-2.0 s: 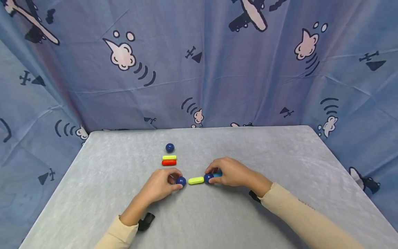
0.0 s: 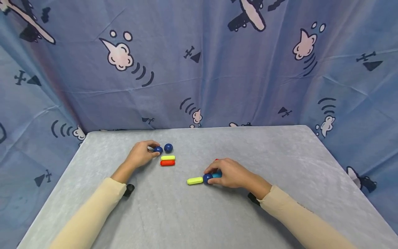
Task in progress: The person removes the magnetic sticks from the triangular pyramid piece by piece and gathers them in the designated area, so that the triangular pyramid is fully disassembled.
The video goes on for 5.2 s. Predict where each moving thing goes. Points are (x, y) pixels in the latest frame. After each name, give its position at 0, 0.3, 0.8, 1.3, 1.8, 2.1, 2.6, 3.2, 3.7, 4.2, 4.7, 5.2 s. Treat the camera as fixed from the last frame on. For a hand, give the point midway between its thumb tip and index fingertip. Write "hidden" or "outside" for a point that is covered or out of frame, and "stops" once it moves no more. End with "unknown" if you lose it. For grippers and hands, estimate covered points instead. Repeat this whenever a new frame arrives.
left hand: (167, 149) (168, 149) (168, 149) (166, 146) (170, 145) (188, 157) (205, 178) (203, 181) stops

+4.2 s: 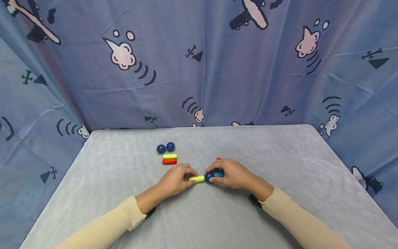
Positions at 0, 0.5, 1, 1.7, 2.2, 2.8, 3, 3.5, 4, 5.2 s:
neon yellow magnetic stick: (197, 178) (197, 179) (197, 179) (196, 182) (196, 181) (187, 176) (180, 173) (169, 168) stops
left hand: (204, 180) (205, 180) (204, 180) (204, 182) (201, 182) (192, 178) (186, 174) (174, 168) (172, 169) (173, 165)

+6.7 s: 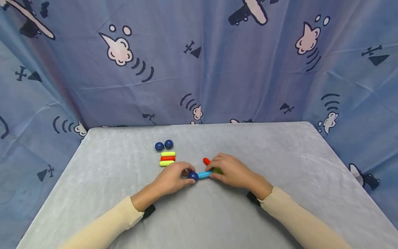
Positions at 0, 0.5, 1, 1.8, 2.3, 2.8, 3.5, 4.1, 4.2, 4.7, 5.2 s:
dark blue magnetic ball: (193, 177) (191, 178) (192, 178) (191, 179) (184, 174) (158, 154) (149, 151) stops
light blue magnetic stick: (205, 174) (202, 176) (203, 176) (206, 177) (206, 177) (206, 177) (206, 177) (207, 179) (206, 180) (205, 184) (204, 187)
red magnetic stick: (207, 162) (204, 160) (205, 161) (207, 165) (207, 165) (207, 165) (207, 165) (206, 167) (205, 167) (200, 171) (198, 174)
left hand: (203, 177) (201, 177) (202, 178) (201, 179) (193, 174) (167, 154) (158, 149) (156, 144) (160, 142) (195, 161) (205, 174)
right hand: (214, 175) (205, 177) (209, 176) (221, 174) (220, 174) (221, 173) (221, 174) (221, 173) (220, 173) (217, 175) (214, 175)

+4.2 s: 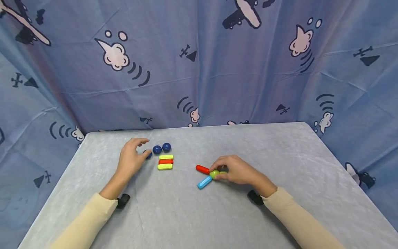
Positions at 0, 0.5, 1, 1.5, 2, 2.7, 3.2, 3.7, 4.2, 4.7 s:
red magnetic stick: (203, 169) (198, 174) (196, 177) (196, 177) (196, 178) (186, 172) (166, 171) stops
left hand: (158, 145) (193, 164) (203, 176) (204, 177) (204, 177) (192, 173) (172, 173) (170, 174) (167, 174) (167, 171)

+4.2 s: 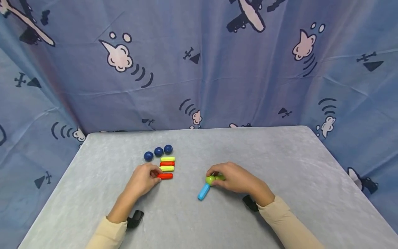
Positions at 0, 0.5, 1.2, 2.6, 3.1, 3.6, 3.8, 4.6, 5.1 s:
light blue magnetic stick: (204, 192) (204, 192) (204, 192) (201, 186) (200, 186) (200, 186) (200, 186) (193, 190) (192, 191)
left hand: (168, 177) (168, 173) (168, 172) (210, 186) (207, 187) (205, 187) (205, 187) (196, 191) (193, 193)

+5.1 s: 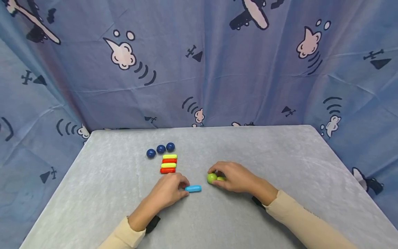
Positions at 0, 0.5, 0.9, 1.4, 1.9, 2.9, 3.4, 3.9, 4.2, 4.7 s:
light blue magnetic stick: (193, 189) (183, 183) (169, 176) (166, 176) (166, 176) (167, 176) (166, 176) (166, 175) (167, 175) (171, 177)
green magnetic ball: (212, 178) (212, 178) (212, 178) (212, 179) (213, 178) (218, 177) stops
neon yellow magnetic stick: (221, 178) (221, 178) (221, 178) (222, 176) (219, 173) (215, 166) (207, 172) (207, 173) stops
left hand: (195, 190) (186, 185) (172, 178) (168, 177) (168, 177) (168, 177) (168, 177) (168, 176) (168, 176) (182, 172)
right hand: (217, 179) (217, 179) (217, 178) (217, 178) (217, 179) (224, 178) stops

